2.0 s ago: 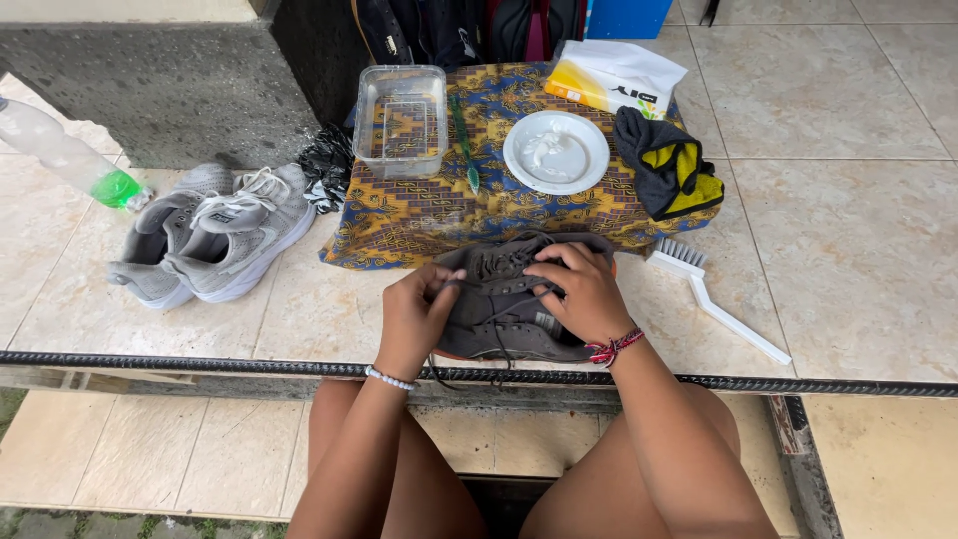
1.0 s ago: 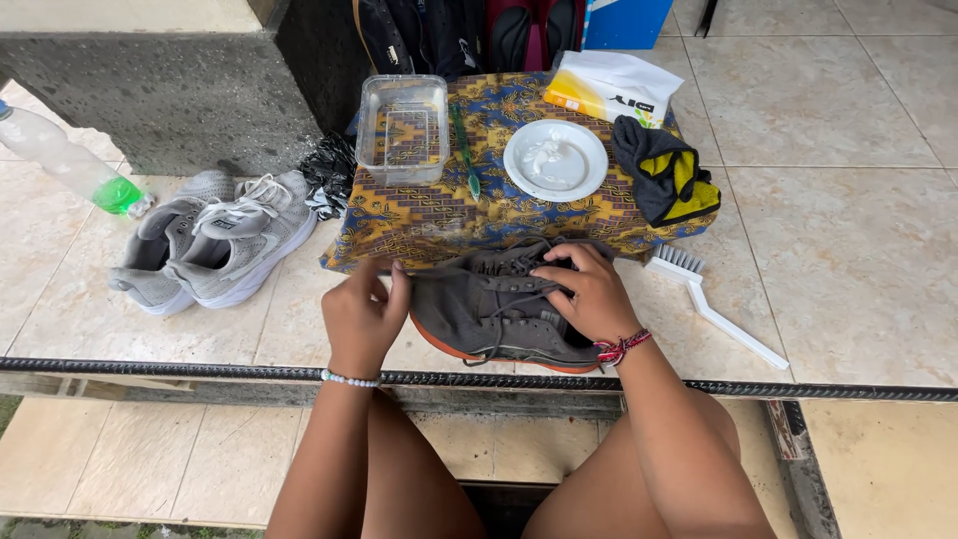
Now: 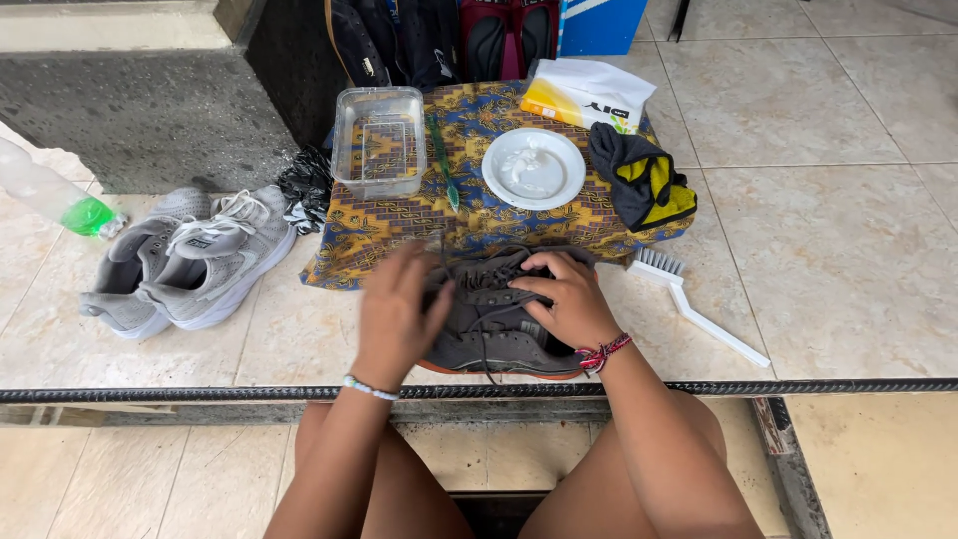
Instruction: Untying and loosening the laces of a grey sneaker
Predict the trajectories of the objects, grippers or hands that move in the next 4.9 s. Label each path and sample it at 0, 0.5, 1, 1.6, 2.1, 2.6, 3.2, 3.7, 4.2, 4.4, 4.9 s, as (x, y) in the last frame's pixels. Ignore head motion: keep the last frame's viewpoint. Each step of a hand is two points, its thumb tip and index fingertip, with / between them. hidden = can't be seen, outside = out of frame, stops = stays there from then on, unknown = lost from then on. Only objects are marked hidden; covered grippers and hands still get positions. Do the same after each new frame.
dark grey shoelace: (476, 317) (473, 326) (428, 292) (455, 324) (408, 333) (437, 334) (365, 332) (454, 331) (424, 323) (394, 332) (448, 327)
left hand: (449, 285)/(439, 261) (454, 307)/(453, 310) (339, 255)/(345, 269) (442, 306)/(445, 308) (376, 289)/(347, 253) (435, 331)/(433, 325) (288, 254)/(298, 258) (446, 360)/(455, 332) (417, 288)/(411, 292) (374, 250)/(375, 251) (444, 312)/(452, 312)

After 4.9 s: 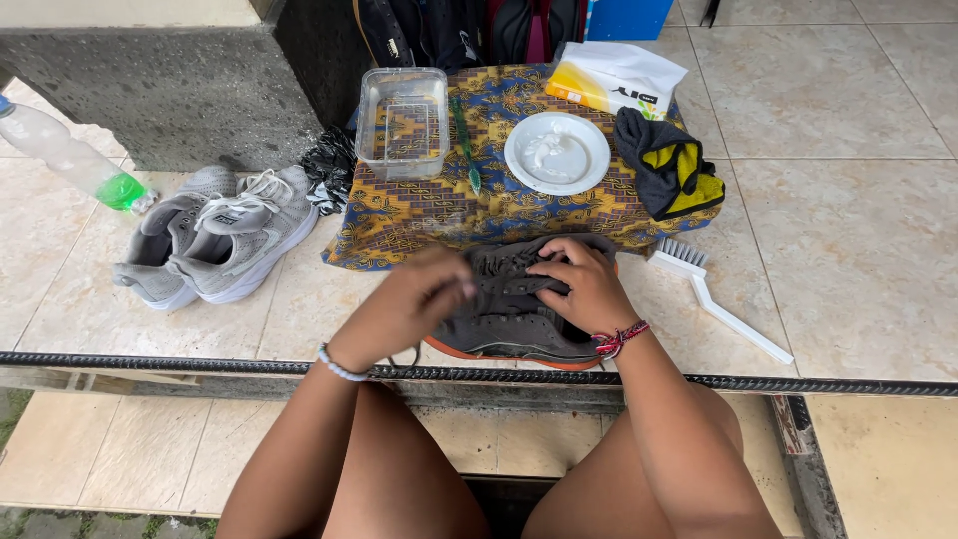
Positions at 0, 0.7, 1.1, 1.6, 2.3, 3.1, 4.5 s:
dark grey shoelace: (467, 304) (467, 310) (504, 266) (531, 270) (553, 280) (499, 276) (551, 236)
left hand: (464, 289)/(472, 290) (459, 312)/(454, 315) (519, 226)/(538, 217) (524, 249)/(544, 260) (506, 335)/(486, 275) (501, 286)/(482, 231) (487, 327)/(488, 295)
right hand: (544, 285)/(535, 270) (543, 290)/(535, 273) (537, 301)/(527, 278) (487, 326)/(513, 294) (553, 231)/(531, 236) (500, 270)/(496, 281) (540, 200)/(527, 201)

